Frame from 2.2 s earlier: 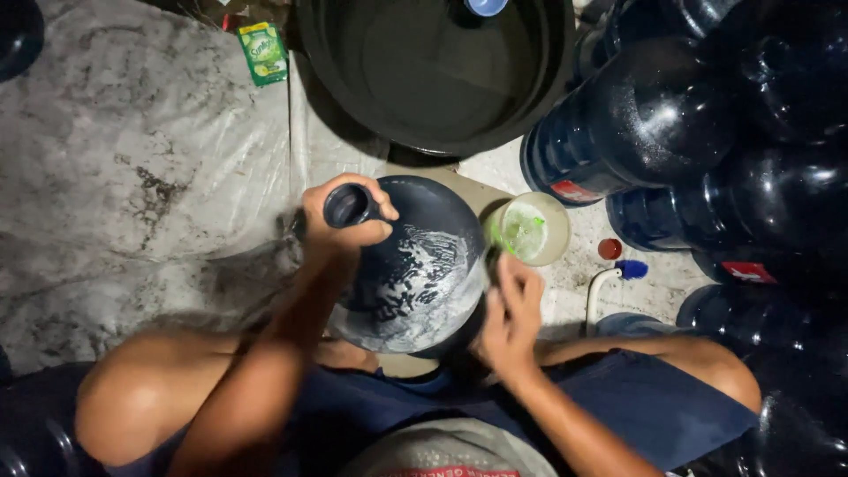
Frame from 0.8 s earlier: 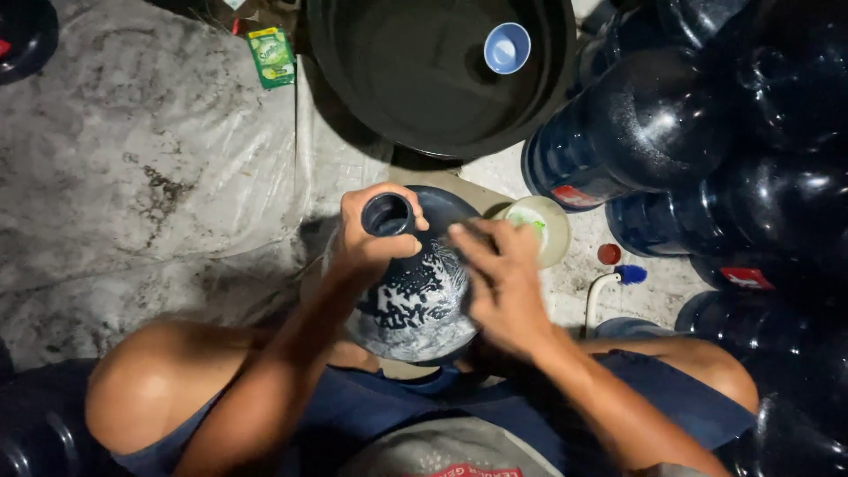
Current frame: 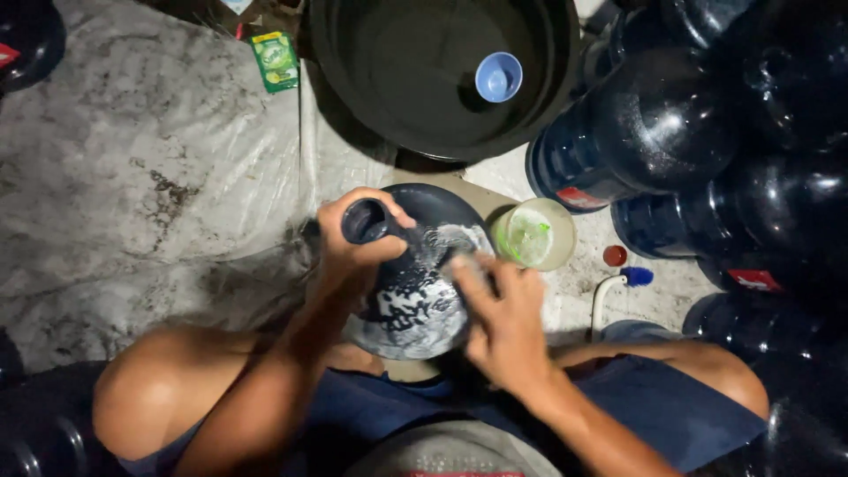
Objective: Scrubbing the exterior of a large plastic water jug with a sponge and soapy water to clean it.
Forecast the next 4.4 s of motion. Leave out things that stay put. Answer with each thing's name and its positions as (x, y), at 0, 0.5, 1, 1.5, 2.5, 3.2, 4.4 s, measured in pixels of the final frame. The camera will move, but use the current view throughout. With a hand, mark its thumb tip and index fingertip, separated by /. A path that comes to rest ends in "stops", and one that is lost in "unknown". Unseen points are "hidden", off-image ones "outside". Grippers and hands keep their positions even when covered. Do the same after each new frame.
large soapy dark blue water jug: (408, 272) (413, 269) (413, 262) (409, 261) (410, 265) (409, 255) (406, 262)
small dark scrubbing sponge: (460, 262) (491, 255) (493, 284) (480, 280) (497, 252) (492, 254) (461, 266)
left hand: (413, 243)/(400, 221) (413, 235)/(401, 206) (387, 232)/(388, 201) (388, 218)/(377, 192) (389, 200)/(376, 188) (390, 206)/(376, 190) (393, 219)/(381, 202)
right hand: (475, 318)/(450, 264) (497, 276)/(492, 242) (490, 311)/(504, 279) (474, 300)/(491, 273) (498, 271)/(510, 239) (488, 281)/(496, 245) (476, 306)/(459, 272)

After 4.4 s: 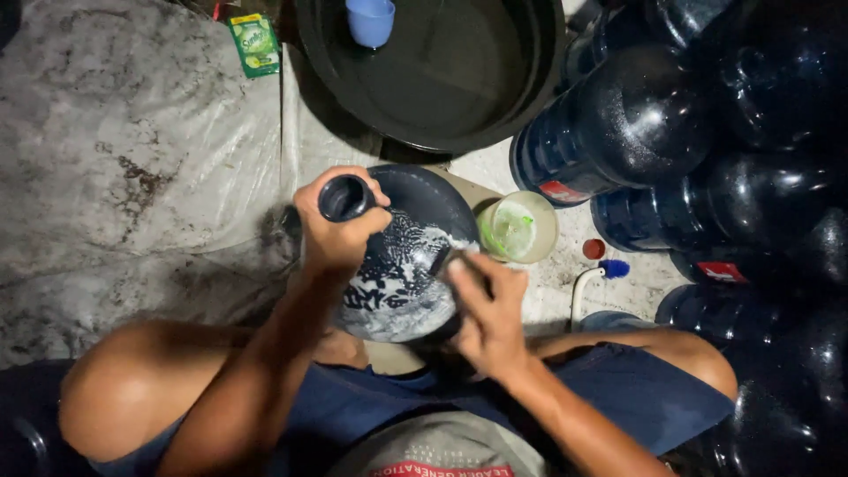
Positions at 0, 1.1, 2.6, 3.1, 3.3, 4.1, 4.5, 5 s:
small dark scrubbing sponge: (452, 261) (470, 232) (469, 254) (477, 273) (453, 288) (471, 276) (475, 256) (440, 298)
left hand: (384, 212)/(373, 195) (398, 227)/(393, 204) (386, 215)/(376, 191) (374, 220)/(370, 196) (370, 221)/(370, 195) (381, 195)/(365, 175) (368, 205)/(357, 182) (365, 200)/(358, 180)
right hand: (466, 301)/(450, 267) (468, 290)/(456, 221) (474, 280)/(464, 243) (475, 297)/(492, 267) (453, 313)/(460, 285) (473, 303)/(473, 278) (468, 288)/(476, 257) (446, 324)/(441, 298)

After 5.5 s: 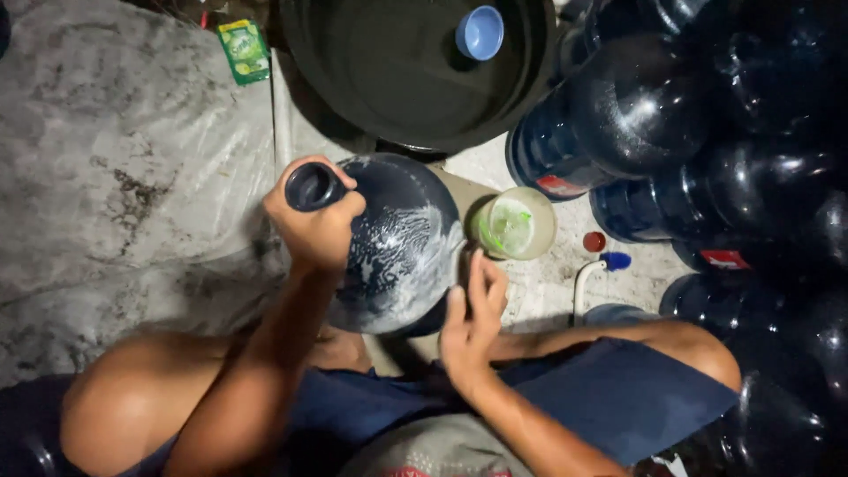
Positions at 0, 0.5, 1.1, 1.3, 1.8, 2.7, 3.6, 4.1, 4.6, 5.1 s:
small dark scrubbing sponge: (466, 266) (455, 275) (430, 283) (470, 248) (450, 245) (445, 272) (467, 258) (463, 249) (466, 265) (435, 248)
left hand: (354, 201)/(344, 181) (367, 212)/(361, 186) (390, 217)/(379, 194) (398, 218)/(381, 200) (407, 224)/(387, 201) (372, 223)/(373, 191) (389, 221)/(363, 189) (364, 207)/(357, 191) (357, 210)/(354, 191) (380, 215)/(367, 193)
right hand: (459, 290)/(480, 255) (459, 305)/(453, 273) (442, 321)/(418, 281) (478, 286)/(468, 245) (458, 298)/(441, 239) (459, 303)/(450, 271) (462, 283)/(472, 252) (464, 283)/(470, 246) (467, 296)/(476, 263) (450, 279)/(429, 243)

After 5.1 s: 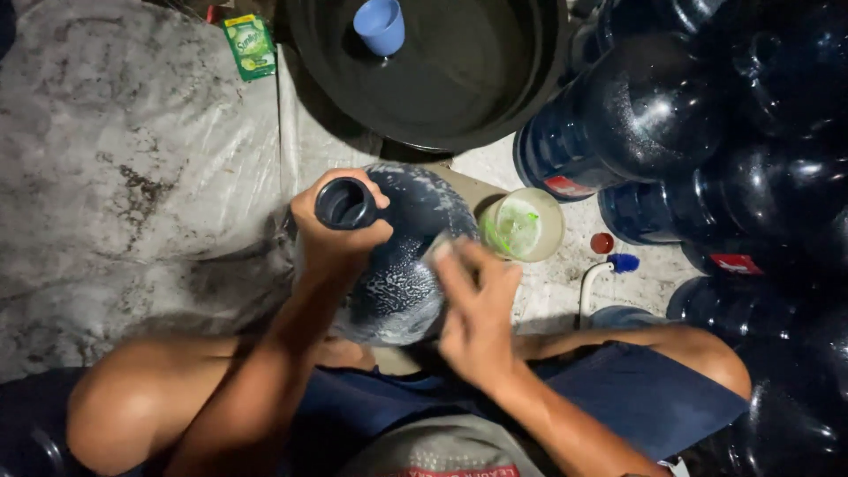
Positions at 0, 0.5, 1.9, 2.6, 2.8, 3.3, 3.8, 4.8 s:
large soapy dark blue water jug: (395, 256) (398, 250) (368, 221) (354, 228) (359, 230) (362, 219) (362, 225) (372, 241)
small dark scrubbing sponge: (443, 254) (469, 231) (512, 233) (419, 215) (436, 203) (398, 269) (411, 272) (398, 261)
left hand: (387, 221)/(374, 199) (418, 236)/(414, 212) (316, 144)/(269, 128) (288, 164)/(261, 155) (304, 151)/(274, 149) (289, 157)/(260, 152) (296, 165)/(271, 160) (343, 153)/(297, 141)
right hand: (457, 286)/(437, 250) (478, 274)/(462, 223) (511, 229)/(514, 217) (418, 244)/(419, 209) (438, 231)/(440, 202) (405, 300)/(395, 274) (419, 287)/(406, 268) (426, 296)/(405, 268)

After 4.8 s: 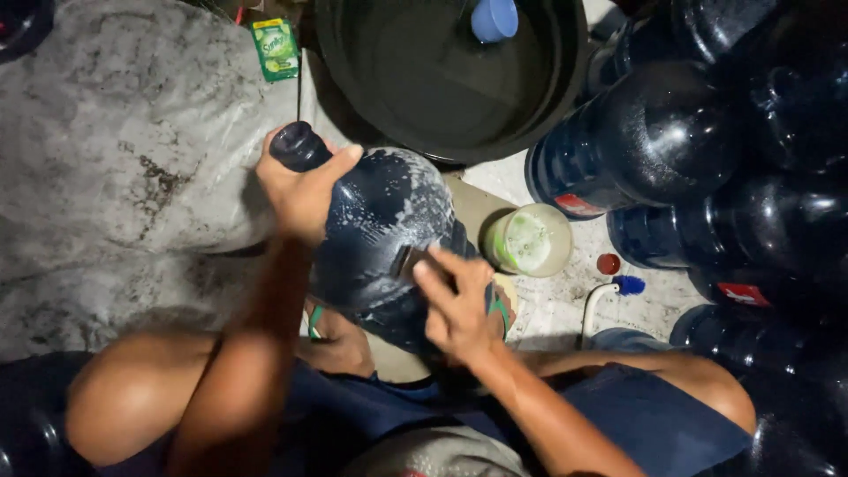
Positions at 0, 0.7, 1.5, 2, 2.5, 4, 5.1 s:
large soapy dark blue water jug: (384, 241) (379, 249) (384, 263) (389, 252) (393, 251) (402, 246) (409, 263)
small dark scrubbing sponge: (409, 262) (448, 223) (416, 220) (445, 251) (422, 270) (433, 266) (460, 199)
left hand: (363, 152)/(320, 137) (339, 161)/(314, 148) (370, 186)/(352, 163) (355, 175)/(331, 148) (354, 178)/(332, 147) (360, 181)/(339, 151) (403, 206)/(383, 172)
right hand: (434, 299)/(416, 269) (452, 252)/(452, 227) (435, 249)/(391, 222) (446, 269)/(436, 246) (424, 289)/(416, 297) (448, 285)/(425, 275) (466, 229)/(447, 197)

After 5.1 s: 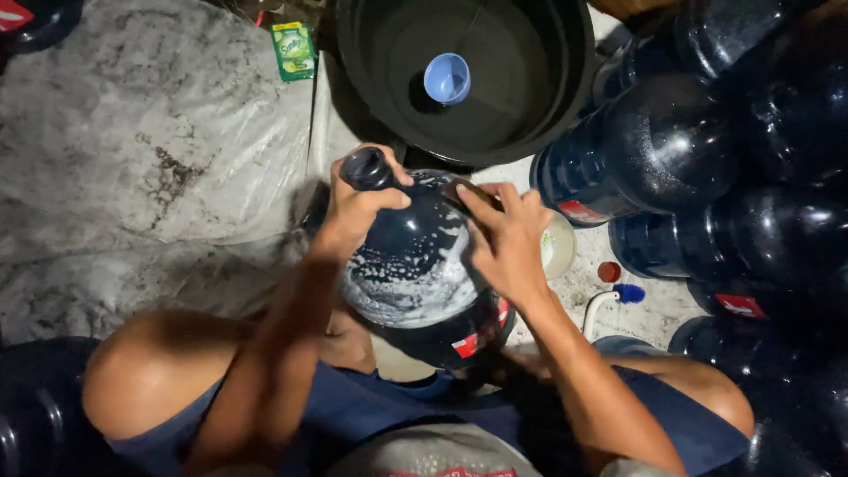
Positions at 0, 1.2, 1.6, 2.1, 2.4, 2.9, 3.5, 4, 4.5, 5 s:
large soapy dark blue water jug: (417, 258) (416, 256) (411, 260) (401, 244) (402, 245) (393, 237) (389, 225) (388, 225) (383, 231) (379, 229)
small dark scrubbing sponge: (469, 197) (446, 275) (447, 283) (475, 227) (476, 214) (424, 269) (454, 260) (451, 262) (443, 248) (450, 225)
left hand: (414, 203)/(396, 170) (400, 172)/(365, 159) (386, 188)/(372, 175) (377, 179)/(359, 147) (373, 157)/(351, 146) (372, 192)/(353, 151) (349, 170)/(320, 140) (348, 142)/(306, 134) (334, 163)/(305, 138) (333, 165)/(308, 143)
right hand: (474, 227)/(457, 195) (466, 308)/(450, 271) (462, 310)/(450, 285) (475, 255)/(485, 219) (476, 244)/(486, 209) (447, 296)/(434, 270) (447, 285)/(462, 251) (448, 285)/(457, 252) (430, 280)/(454, 244) (441, 244)/(457, 219)

